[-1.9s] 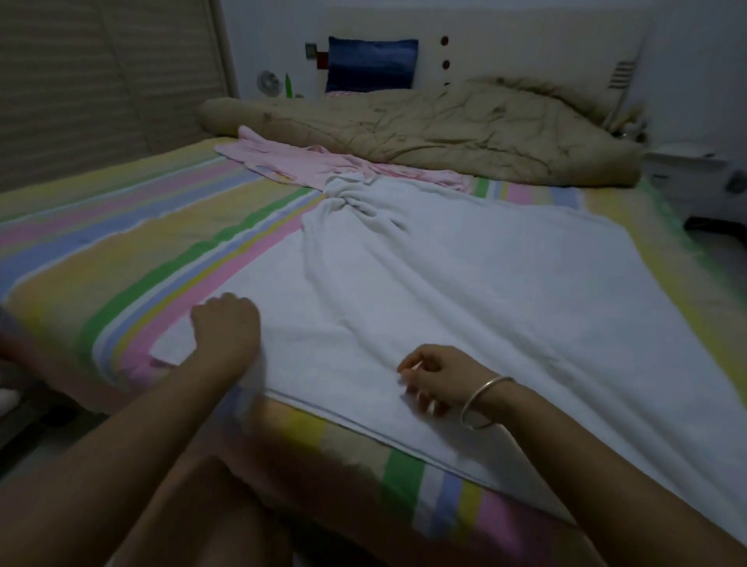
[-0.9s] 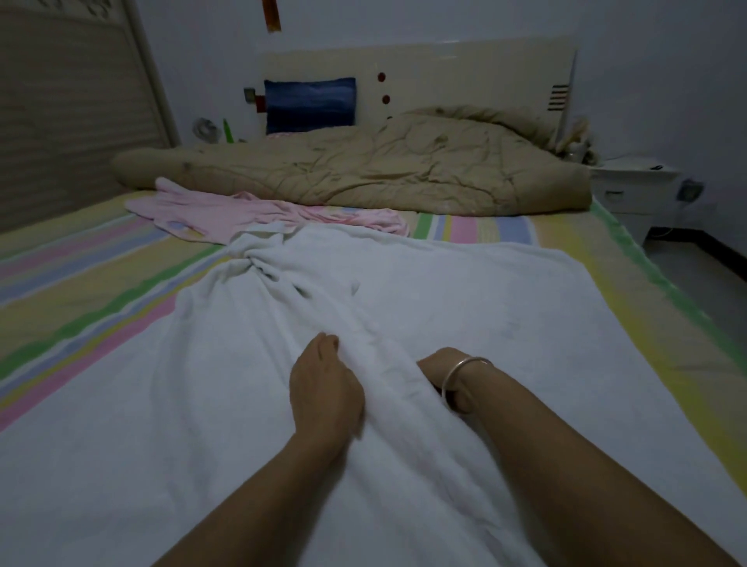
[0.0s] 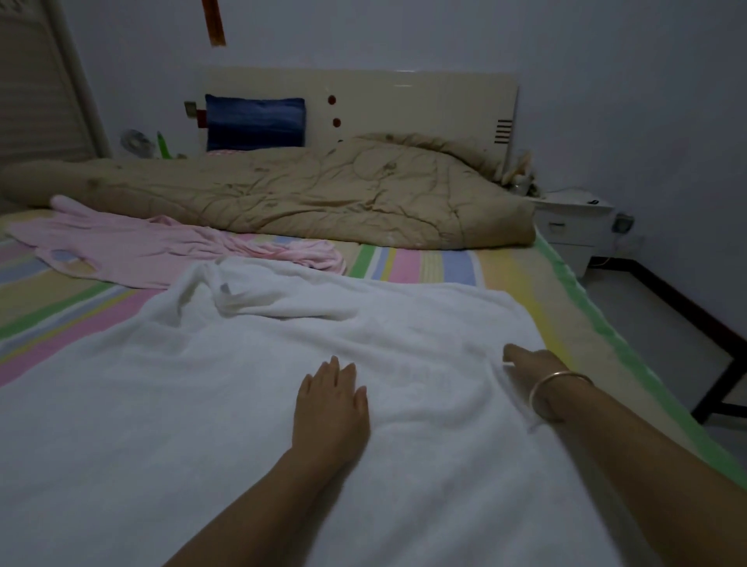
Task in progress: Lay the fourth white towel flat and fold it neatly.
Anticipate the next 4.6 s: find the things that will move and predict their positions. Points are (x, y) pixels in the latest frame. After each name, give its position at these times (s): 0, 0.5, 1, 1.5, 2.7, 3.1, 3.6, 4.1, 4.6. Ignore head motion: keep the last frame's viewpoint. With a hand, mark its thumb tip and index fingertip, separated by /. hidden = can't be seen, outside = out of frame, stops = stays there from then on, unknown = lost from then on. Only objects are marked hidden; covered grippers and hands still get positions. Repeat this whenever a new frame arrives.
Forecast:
white towel: (298, 368) (317, 338) (325, 355) (350, 333) (364, 332) (364, 344) (358, 369) (356, 383) (375, 486)
left hand: (361, 380)/(351, 355) (388, 309)/(391, 306) (365, 348)/(359, 341) (438, 265)/(438, 254) (452, 310)/(449, 294) (479, 333)/(470, 337) (574, 478)/(555, 487) (627, 502)/(594, 504) outside
right hand: (496, 350)/(507, 370) (460, 318)/(462, 338) (409, 362)/(418, 366) (514, 281)/(526, 288) (498, 287)/(502, 291) (544, 326)/(536, 330) (528, 352)/(534, 365) (553, 372)/(571, 396) (643, 490)/(674, 544)

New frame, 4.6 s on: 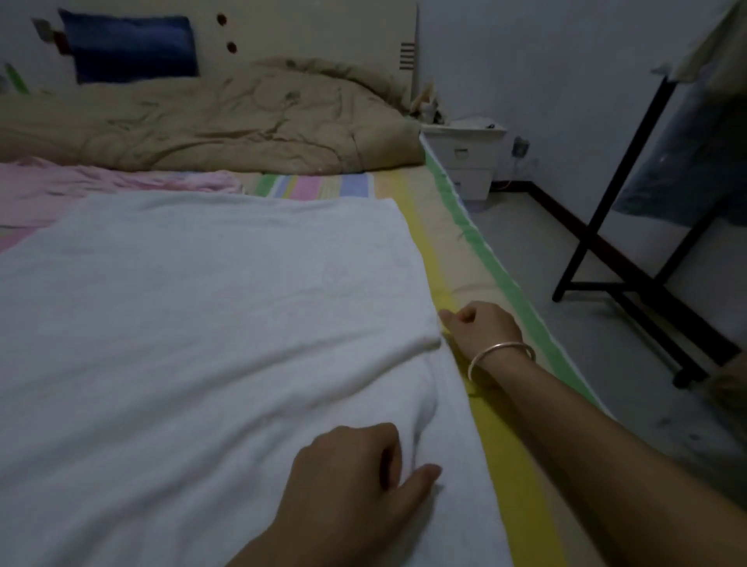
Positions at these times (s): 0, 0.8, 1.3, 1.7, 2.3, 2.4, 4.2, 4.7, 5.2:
white towel: (228, 316) (172, 410) (153, 415) (155, 383) outside outside (148, 259) (166, 278) (160, 288)
left hand: (450, 464)/(385, 465) outside outside (29, 543)/(49, 467) outside outside (95, 223)/(94, 237) (88, 215)/(88, 229) (87, 215)/(94, 219)
right hand: (442, 309)/(455, 336) (448, 433)/(461, 467) (473, 461)/(476, 416) (157, 540)/(207, 448) outside/(64, 566) outside (66, 234)/(51, 232) (117, 193)/(135, 195) (121, 188)/(138, 188)

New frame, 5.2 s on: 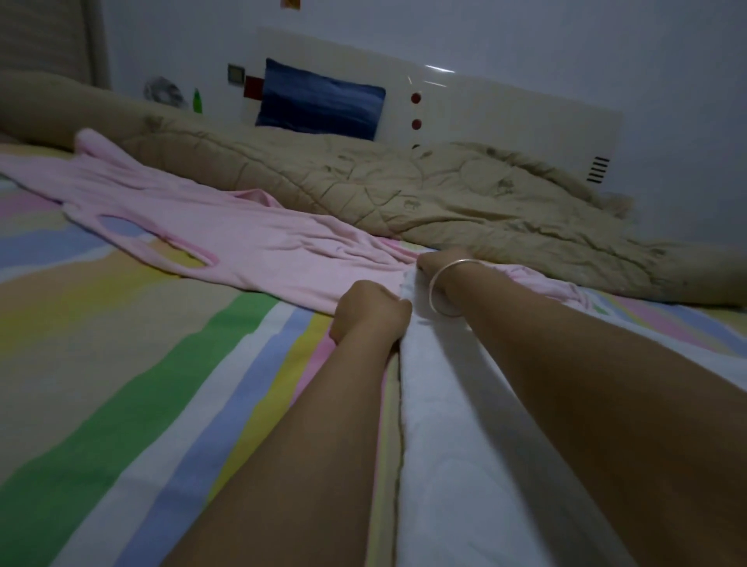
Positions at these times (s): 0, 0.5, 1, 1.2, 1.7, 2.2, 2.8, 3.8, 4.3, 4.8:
white towel: (514, 468) (498, 461) (505, 453) (518, 461) outside hidden hidden hidden hidden hidden
left hand: (405, 297)/(396, 303) (400, 294)/(383, 292) (395, 297)/(385, 293) (400, 283)/(391, 279) (551, 386)/(560, 304) unknown
right hand: (426, 258)/(434, 261) (427, 252)/(424, 248) (456, 212)/(463, 211) (470, 189)/(473, 186) (516, 338)/(515, 325) outside unknown

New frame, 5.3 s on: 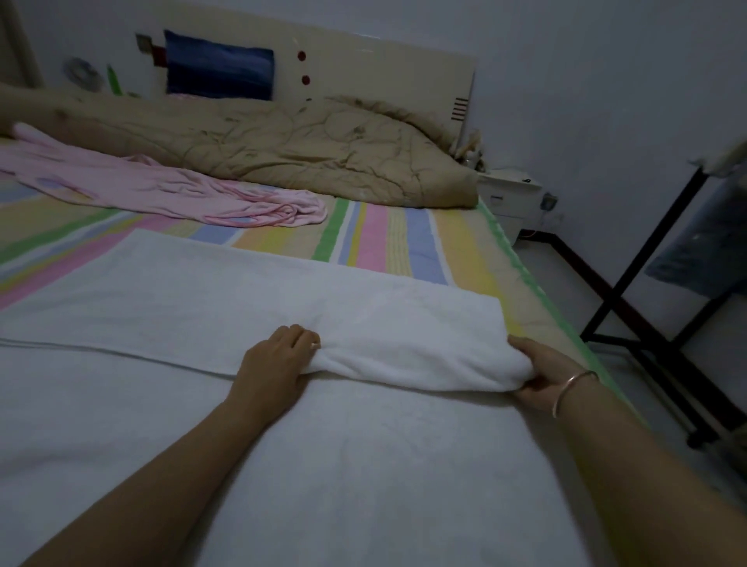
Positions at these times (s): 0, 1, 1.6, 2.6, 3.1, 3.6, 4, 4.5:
white towel: (309, 380) (309, 388) (307, 432) (294, 372) (304, 331) (293, 330) stops
left hand: (304, 373)/(311, 355) (315, 382)/(316, 386) outside/(275, 480) (52, 373)/(78, 349) (181, 259)/(189, 255) (121, 261)/(114, 261) (120, 260)/(98, 264) (312, 314)/(315, 301)
right hand: (505, 335)/(498, 336) (544, 374)/(553, 365) outside/(275, 540) (392, 351)/(381, 343) (401, 277)/(399, 276) (309, 282)/(311, 279) (291, 280)/(295, 283) (353, 342)/(387, 327)

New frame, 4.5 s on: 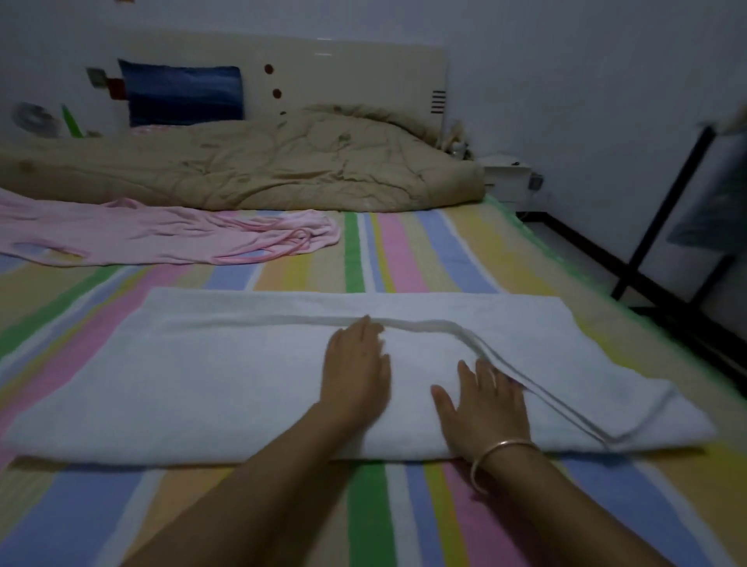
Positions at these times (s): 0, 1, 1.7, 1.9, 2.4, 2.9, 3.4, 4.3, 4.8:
white towel: (356, 374) (390, 368) (387, 371) (390, 367) (290, 369) (279, 366) (281, 375) (284, 369) (390, 394)
left hand: (380, 355)/(376, 339) (432, 314)/(425, 311) (529, 378)/(491, 343) (521, 385)/(503, 351) (285, 337)/(310, 338) (328, 341)/(287, 332) (331, 361)/(304, 334) (319, 352)/(308, 363) (433, 385)/(419, 384)
right hand: (436, 381)/(463, 354) (557, 319)/(553, 314) (597, 370)/(600, 382) (609, 364)/(603, 355) (337, 349)/(348, 318) (437, 333)/(436, 311) (397, 283)/(417, 283) (399, 367)/(431, 347) (546, 404)/(575, 360)

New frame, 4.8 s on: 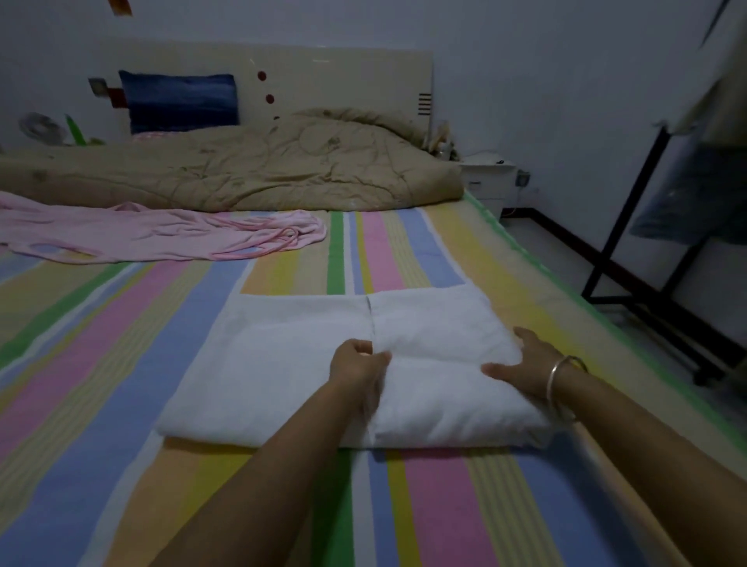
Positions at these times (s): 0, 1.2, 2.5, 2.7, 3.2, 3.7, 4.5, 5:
white towel: (356, 362) (366, 370) (436, 370) (440, 361) (446, 365) (458, 372) stops
left hand: (390, 354)/(381, 354) (232, 376)/(231, 381) (400, 366)/(376, 334) (410, 376)/(400, 330) (419, 337)/(403, 307) (474, 365)/(438, 310) (473, 375)/(442, 320) (469, 377)/(446, 325)
right hand: (479, 366)/(511, 332) (347, 405)/(363, 366) (403, 344)/(433, 294) (456, 266)/(464, 279) (458, 298)/(499, 303) (496, 315)/(511, 306) (426, 274)/(417, 257) (488, 271)/(505, 267)

